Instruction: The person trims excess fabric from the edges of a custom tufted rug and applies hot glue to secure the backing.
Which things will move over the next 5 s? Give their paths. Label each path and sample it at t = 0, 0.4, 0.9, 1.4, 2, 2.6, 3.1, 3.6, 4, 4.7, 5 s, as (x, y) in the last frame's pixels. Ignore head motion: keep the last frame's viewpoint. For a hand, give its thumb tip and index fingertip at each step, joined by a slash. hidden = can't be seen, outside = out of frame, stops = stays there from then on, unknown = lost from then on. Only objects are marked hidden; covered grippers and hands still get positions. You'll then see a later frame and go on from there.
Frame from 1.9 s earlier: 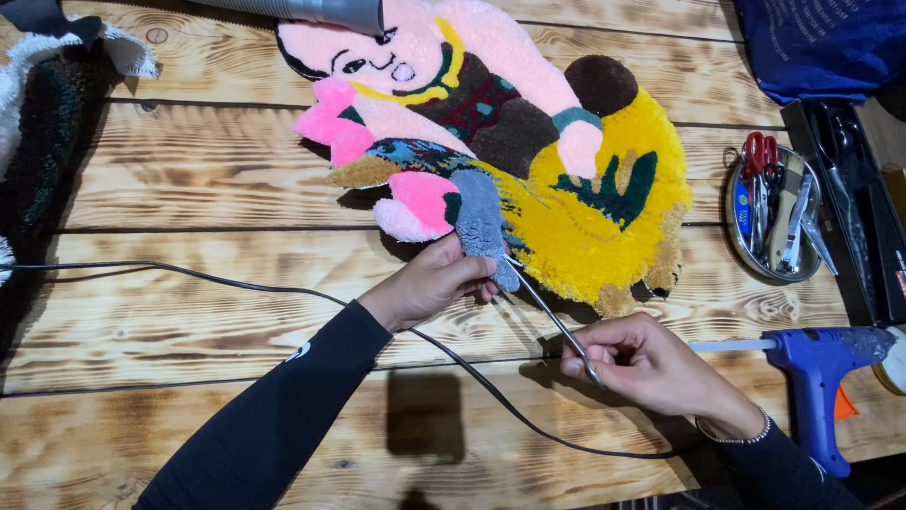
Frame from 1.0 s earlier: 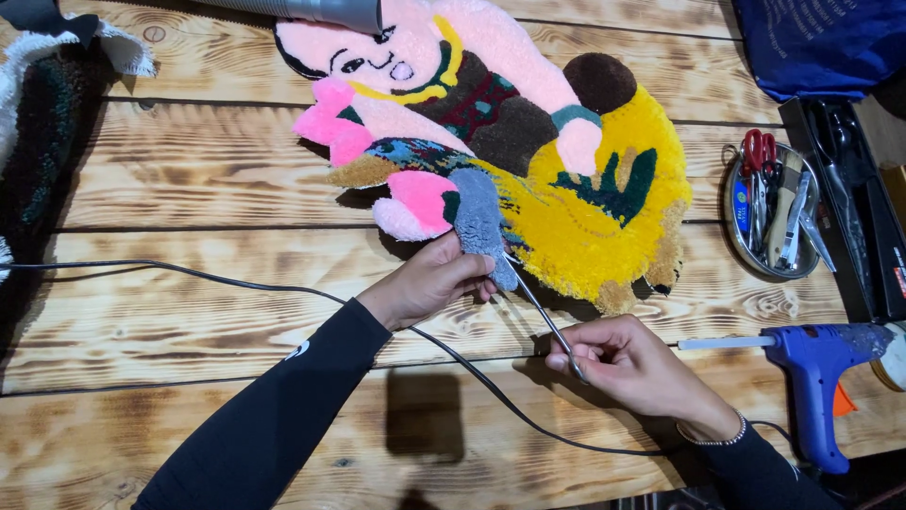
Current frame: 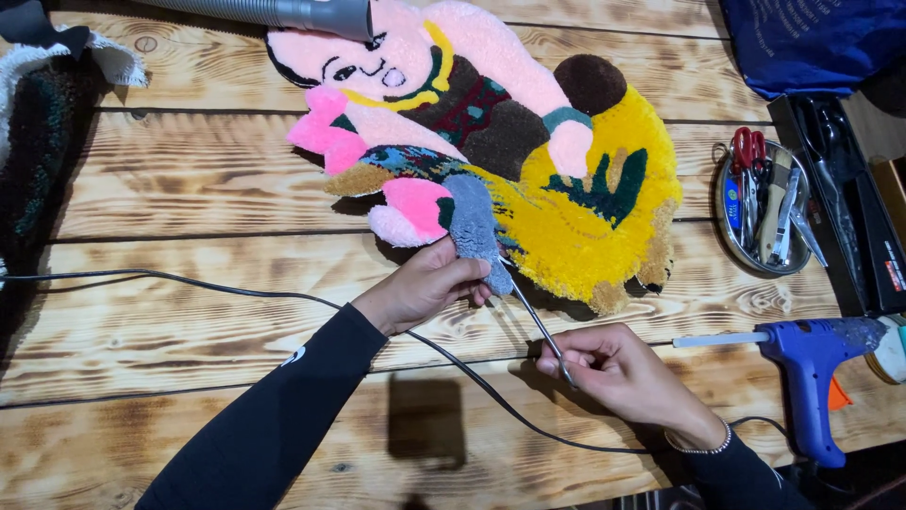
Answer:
long silver scissors: (538, 323) (566, 332) (570, 330) (581, 330) (562, 315) (556, 322) (565, 322) (556, 325) (540, 275) (524, 289) (524, 330)
left hand: (481, 266)/(496, 257) (497, 262)/(496, 274) (487, 257)/(501, 263) (487, 262)/(500, 266) (483, 253)/(496, 258) (482, 254)/(496, 260) (483, 252)/(496, 258) (488, 259)/(498, 268) (483, 283)/(493, 286) (483, 308)/(482, 282) (474, 301)/(473, 277)
right hand: (559, 363)/(543, 363) (581, 376)/(588, 388) (586, 376)/(599, 388) (605, 374)/(610, 386) (577, 362)/(596, 379) (577, 367)/(584, 369) (581, 368)/(608, 386) (576, 367)/(600, 383) (534, 317)/(521, 311) (518, 327)/(501, 315) (529, 380)/(518, 378)

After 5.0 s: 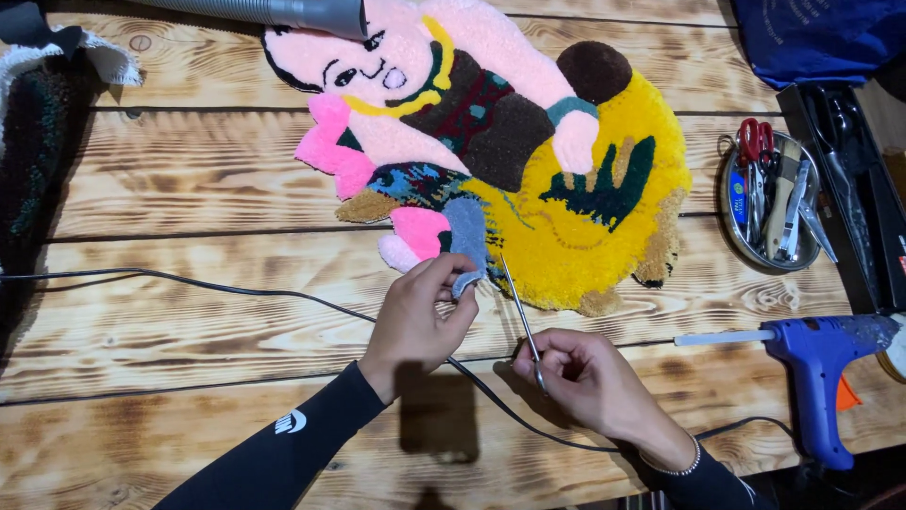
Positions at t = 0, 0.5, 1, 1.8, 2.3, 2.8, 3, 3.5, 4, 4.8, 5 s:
long silver scissors: (524, 320) (498, 282) (537, 287) (507, 341) (497, 338) (494, 337) (493, 335) (500, 334) stops
left hand: (471, 292)/(471, 267) (475, 301)/(474, 256) (477, 304)/(491, 274) (481, 303)/(486, 272) (480, 300)/(487, 270) (480, 296)/(485, 270) (481, 296)/(486, 270) (487, 290)/(490, 268) (489, 290)/(494, 270) (496, 292)/(507, 267) (500, 291)/(506, 265)
right hand: (529, 371)/(517, 368) (494, 322)/(486, 276) (528, 327)/(517, 325) (499, 383)/(508, 410) (495, 384)/(508, 407) (491, 382)/(485, 398) (487, 380)/(479, 392) (479, 375)/(512, 404) (480, 367)/(504, 395) (487, 368)/(499, 399) (485, 368)/(495, 400)

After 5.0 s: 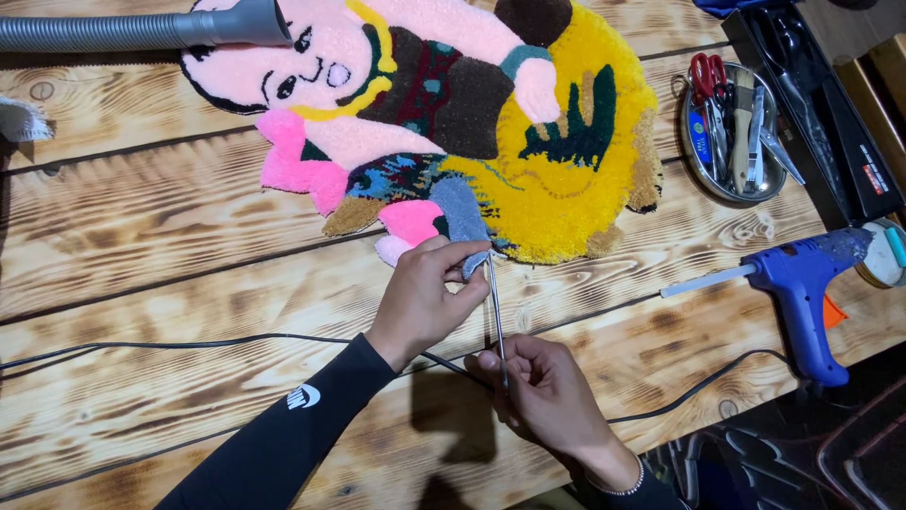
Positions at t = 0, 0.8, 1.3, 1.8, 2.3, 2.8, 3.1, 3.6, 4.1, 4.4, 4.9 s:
right hand: (483, 357)/(498, 387) (504, 358)/(508, 383) (486, 355)/(504, 382) (486, 351)/(495, 377) (486, 348)/(494, 378) (480, 350)/(490, 380) (484, 347)/(502, 381) (485, 344)/(489, 374) (476, 343)/(480, 376) (487, 346)/(485, 375) (484, 342)/(483, 367)

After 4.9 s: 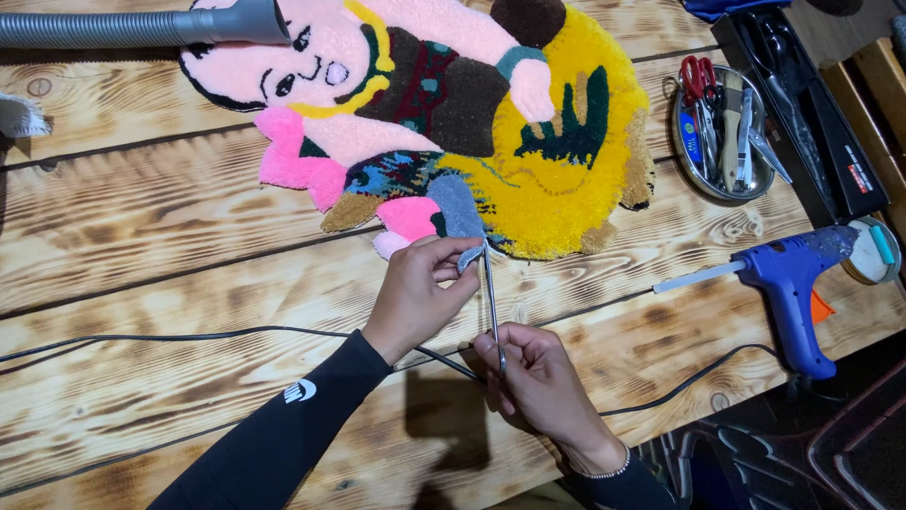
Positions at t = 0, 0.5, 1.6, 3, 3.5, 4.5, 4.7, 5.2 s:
long silver scissors: (494, 309) (497, 311) (500, 307) (499, 306) (486, 308) (485, 302) (483, 303) (529, 265)
left hand: (476, 268)/(480, 242) (476, 269)/(480, 242) (476, 268)/(480, 242) (475, 268)/(479, 241) (473, 267)/(478, 241) (471, 266)/(477, 240) (471, 266)/(478, 241) (463, 245)/(465, 226)
right hand: (481, 339)/(479, 364) (487, 342)/(493, 375) (492, 339)/(494, 366) (491, 333)/(490, 364) (473, 334)/(474, 358) (471, 323)/(476, 363) (467, 327)/(473, 363) (504, 310)/(492, 288)

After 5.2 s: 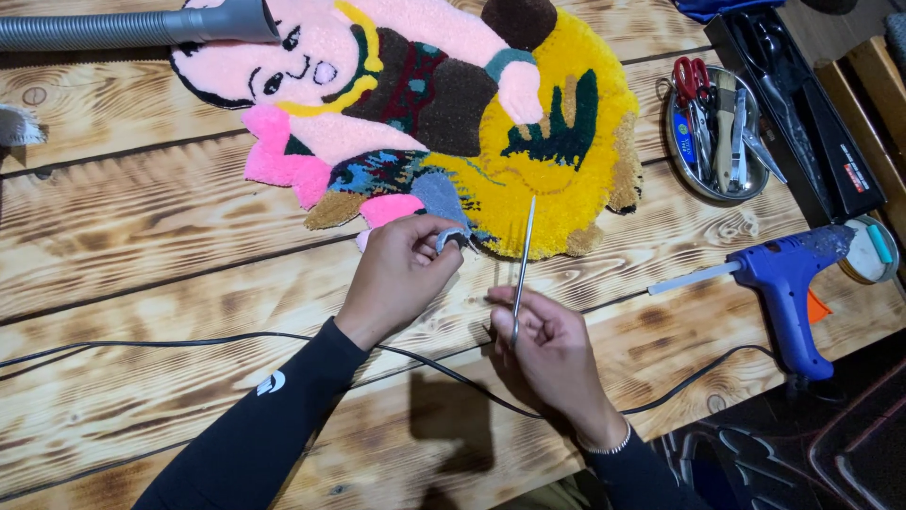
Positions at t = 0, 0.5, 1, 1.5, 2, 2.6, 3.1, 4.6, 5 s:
long silver scissors: (522, 269) (505, 228) (512, 177) (528, 194) (554, 151) (520, 227) (488, 316) (458, 318) (458, 315)
white yarn scrap: hidden hidden hidden (490, 219) (528, 190) (507, 191) stops
left hand: (456, 250)/(458, 232) (474, 215)/(464, 214) (474, 196)/(471, 196) (470, 202)/(470, 201) (455, 252)/(457, 235) (456, 275)/(458, 251) (445, 273)/(447, 248) (432, 265)/(443, 242) (433, 265)/(444, 242)
right hand: (497, 314)/(486, 293) (472, 272)/(493, 232) (475, 230)/(476, 213) (477, 231)/(480, 234) (520, 203)/(518, 199) (505, 273)/(508, 282) (480, 351)/(500, 382) (429, 344)/(438, 379) (428, 338)/(438, 370)

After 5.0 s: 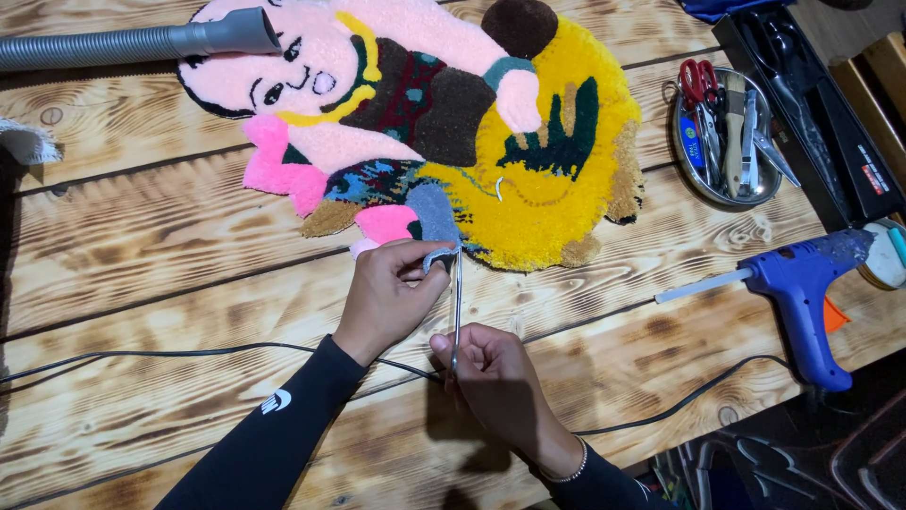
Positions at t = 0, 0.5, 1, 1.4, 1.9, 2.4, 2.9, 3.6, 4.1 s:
colorful tufted rug: (442, 137) (442, 139) (442, 138) (443, 139) (460, 139) (461, 140) (465, 129) (466, 143) (457, 144)
long silver scissors: (459, 316) (463, 317) (461, 318) (528, 269) (576, 198) stops
left hand: (440, 267)/(452, 245) (439, 267)/(451, 246) (439, 266)/(451, 244) (449, 243)/(448, 239) (486, 206)/(470, 216) (495, 187)/(472, 213) (489, 187)/(471, 216) (488, 320)/(484, 272) (489, 345)/(483, 289)
right hand: (436, 340)/(446, 371) (446, 341)/(446, 373) (442, 342)/(451, 372) (525, 331)/(520, 332) (521, 241)/(535, 214) (489, 247)/(496, 234) (538, 194)/(543, 189) (526, 204)/(528, 199) (519, 221)/(512, 203)

